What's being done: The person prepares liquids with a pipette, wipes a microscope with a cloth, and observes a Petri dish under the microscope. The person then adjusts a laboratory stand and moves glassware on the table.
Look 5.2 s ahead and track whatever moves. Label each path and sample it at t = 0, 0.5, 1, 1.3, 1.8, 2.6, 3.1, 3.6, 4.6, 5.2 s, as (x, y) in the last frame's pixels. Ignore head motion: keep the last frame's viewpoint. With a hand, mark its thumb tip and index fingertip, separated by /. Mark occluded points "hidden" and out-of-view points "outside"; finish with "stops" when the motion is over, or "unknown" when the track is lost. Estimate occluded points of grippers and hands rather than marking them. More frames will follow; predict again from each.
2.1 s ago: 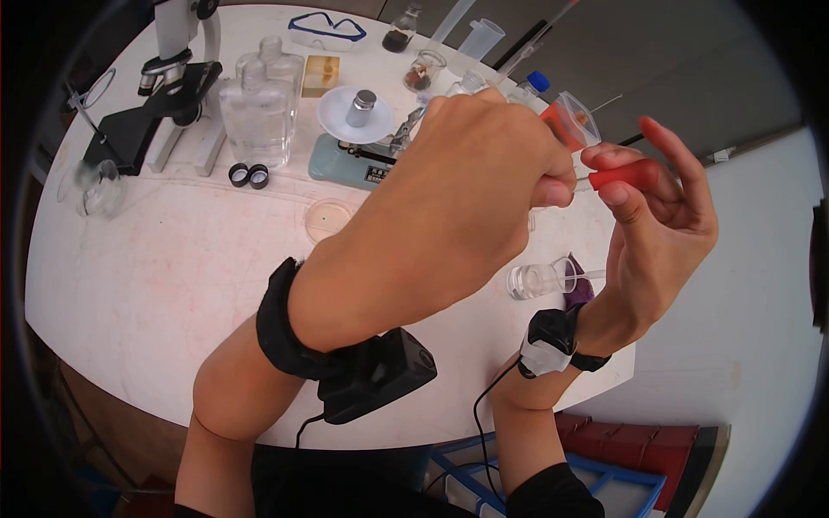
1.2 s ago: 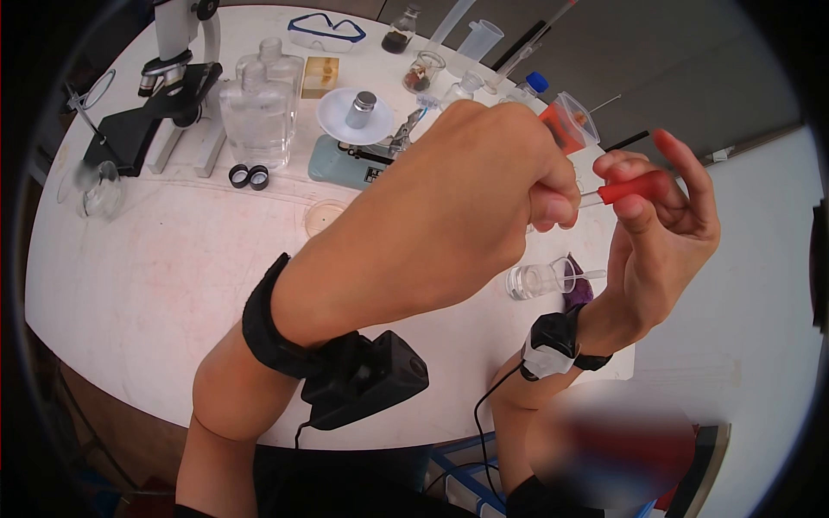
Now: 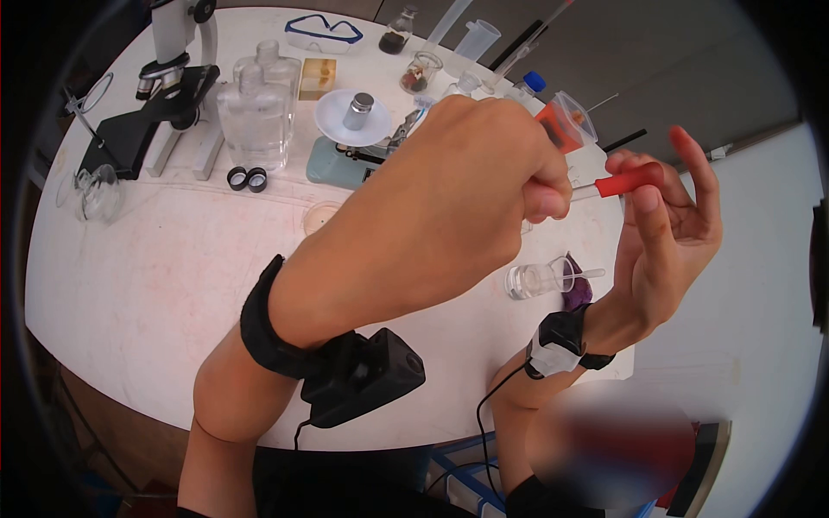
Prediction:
glass dropper pipette with red bulb: (586, 192) (586, 188) (582, 187) (585, 193) (585, 193) (576, 189) (575, 186) (583, 178) (453, 72) (240, 44)
left hand: (546, 200)/(547, 199) (550, 200)/(548, 190) (556, 201)/(552, 177) (558, 207)/(561, 187) (558, 202)/(563, 189) (552, 201)/(549, 184) (550, 202)/(545, 186) (554, 187)/(550, 162) (233, 174)/(226, 223) (242, 191)/(233, 233)

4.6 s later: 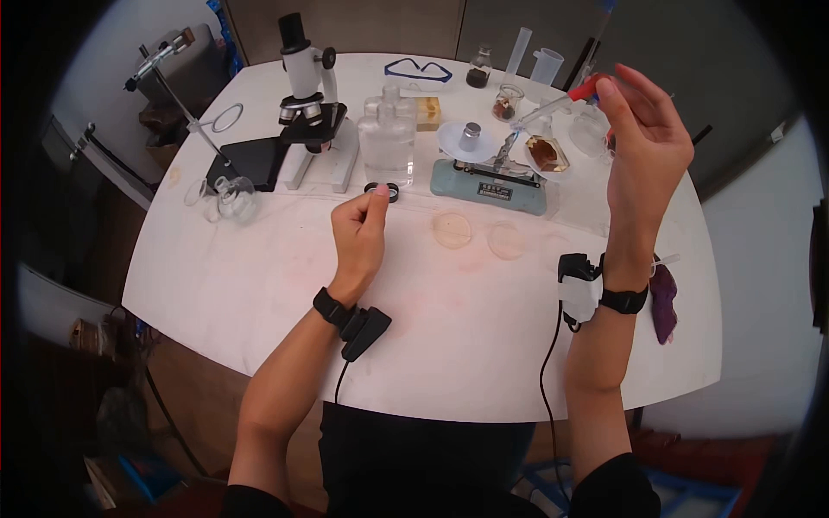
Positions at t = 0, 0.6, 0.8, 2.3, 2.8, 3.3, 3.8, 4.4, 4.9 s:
glass dropper pipette with red bulb: (554, 104) (385, 83) (384, 91) (387, 115) (389, 104) (392, 84) (392, 86) (386, 97) (382, 108)
left hand: (382, 187)/(375, 227) (393, 200)/(381, 235) (398, 205)/(390, 237) stops
right hand: (604, 83)/(618, 69) (393, 42)/(412, 21) (390, 51)/(406, 28) (385, 87)/(405, 57) (393, 68)/(417, 40) (399, 39)/(428, 6) (398, 43)/(426, 10) (390, 54)/(412, 24) (382, 74)/(402, 47)

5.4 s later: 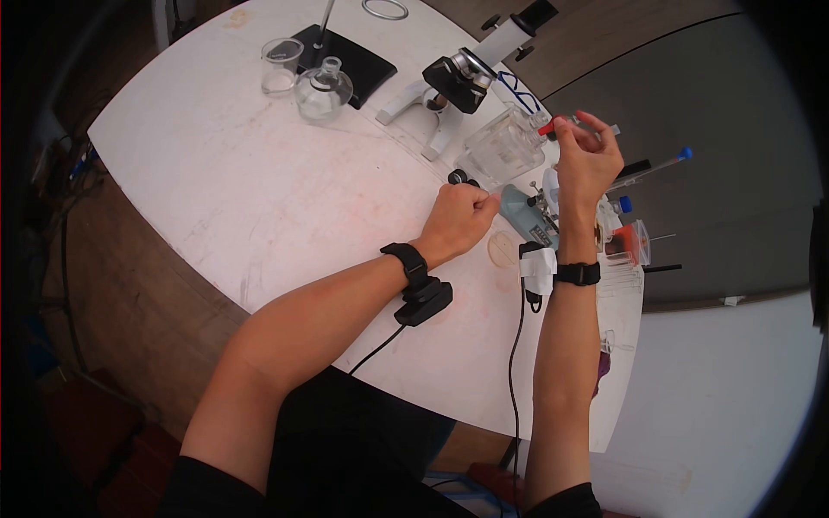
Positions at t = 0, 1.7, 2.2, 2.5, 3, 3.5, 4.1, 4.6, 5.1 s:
glass dropper pipette with red bulb: (532, 136) (537, 131) (533, 133) (529, 135) (541, 131) (537, 136) (530, 137) (520, 141) (547, 128)
right hand: (561, 120)/(576, 116) (568, 116)/(586, 112) (563, 116)/(580, 113) (555, 121)/(571, 115) (570, 115)/(590, 110) (566, 119)/(585, 114) (559, 120)/(574, 117) (546, 122)/(564, 118) (583, 116)/(603, 111)

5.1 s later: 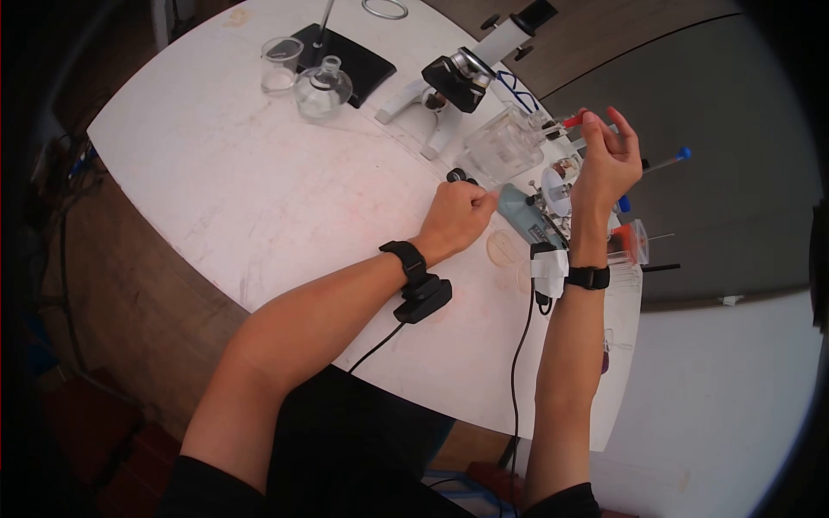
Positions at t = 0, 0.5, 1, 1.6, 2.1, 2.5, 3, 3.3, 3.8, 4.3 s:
glass dropper pipette with red bulb: (553, 128) (566, 128) (561, 133) (570, 130) (574, 131) (573, 125) (566, 117) stops
right hand: (589, 115)/(608, 110) (608, 116)/(625, 111) (599, 120)/(616, 122) (610, 123)/(624, 122) (609, 130)/(623, 128) (605, 118)/(622, 115) (594, 109)/(610, 105) (591, 108)/(607, 103) stops

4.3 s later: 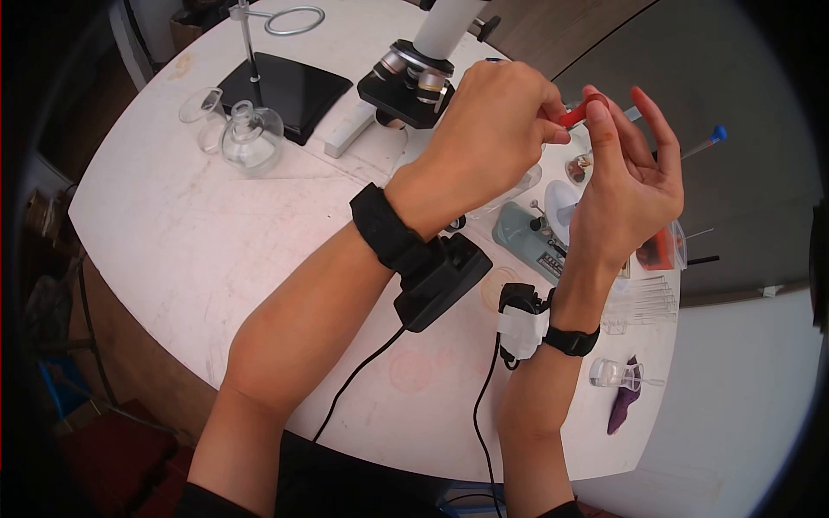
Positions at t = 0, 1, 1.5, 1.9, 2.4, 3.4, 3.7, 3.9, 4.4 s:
left hand: (560, 136)/(552, 115) (544, 124)/(546, 121) (533, 130)/(547, 122) (540, 120)/(544, 125) (545, 121)/(545, 108) (543, 98)/(541, 71) (572, 142)/(566, 107) (569, 138)/(556, 110) (561, 135)/(552, 114)

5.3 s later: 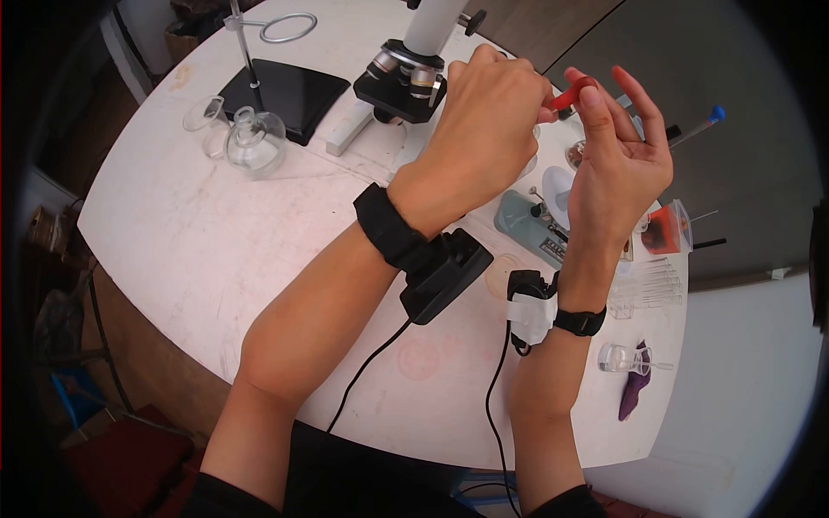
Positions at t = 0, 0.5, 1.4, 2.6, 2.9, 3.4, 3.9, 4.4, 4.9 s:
glass dropper pipette with red bulb: (549, 107) (550, 111) (519, 124) (524, 123) (537, 123) (539, 123) (520, 132) (523, 137) (516, 140)
left hand: (523, 118)/(540, 109) (552, 123)/(547, 105) (519, 45)/(518, 42) (518, 48)/(516, 45) (514, 48)/(512, 45) (522, 56)/(520, 49) (518, 59)/(515, 50) stops
right hand: (591, 84)/(615, 70) (588, 86)/(612, 74) (549, 95)/(568, 78) (556, 94)/(579, 76) (572, 94)/(596, 81) (575, 94)/(596, 81) (548, 101)/(568, 85) (550, 101)/(574, 82) (539, 100)/(565, 77)

